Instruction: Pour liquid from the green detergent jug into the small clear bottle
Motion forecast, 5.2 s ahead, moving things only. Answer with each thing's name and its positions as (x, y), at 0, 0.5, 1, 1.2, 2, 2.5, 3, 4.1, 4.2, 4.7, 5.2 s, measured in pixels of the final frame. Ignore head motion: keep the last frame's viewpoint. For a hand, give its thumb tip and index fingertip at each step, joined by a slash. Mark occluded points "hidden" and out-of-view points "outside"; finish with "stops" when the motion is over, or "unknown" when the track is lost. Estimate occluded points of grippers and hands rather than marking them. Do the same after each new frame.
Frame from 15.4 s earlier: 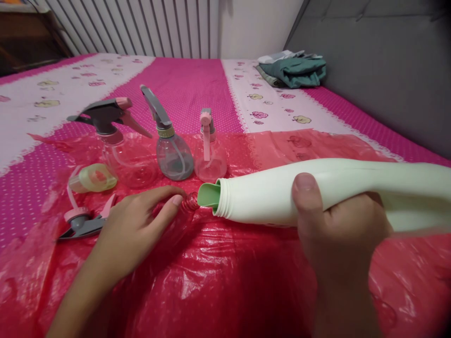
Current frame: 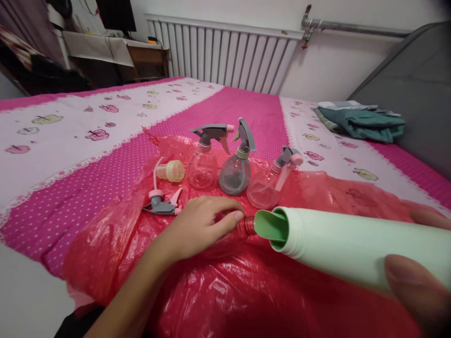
pale green detergent jug: hidden hidden hidden (390, 247) (401, 246) (402, 244) (407, 244) stops
small clear bottle without spray head: (221, 237) (216, 234) (218, 230) (216, 230) (218, 229) stops
left hand: (243, 214)/(245, 220) (238, 209)/(241, 218) (238, 207)/(239, 217) (237, 206)/(239, 213) (238, 204)/(238, 210) (238, 203)/(238, 207) stops

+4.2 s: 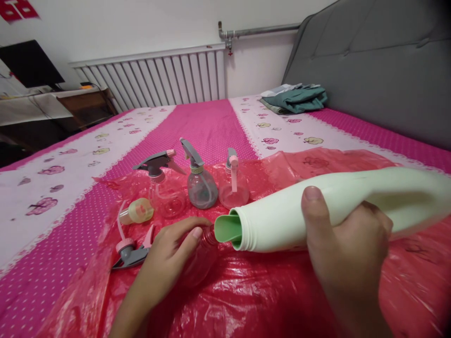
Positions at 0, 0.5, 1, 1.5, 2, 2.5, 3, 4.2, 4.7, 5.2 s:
right hand: (308, 185)/(321, 207) (307, 187)/(330, 206) (306, 186)/(321, 207) (307, 185)/(318, 207) (310, 183)/(314, 204) stops

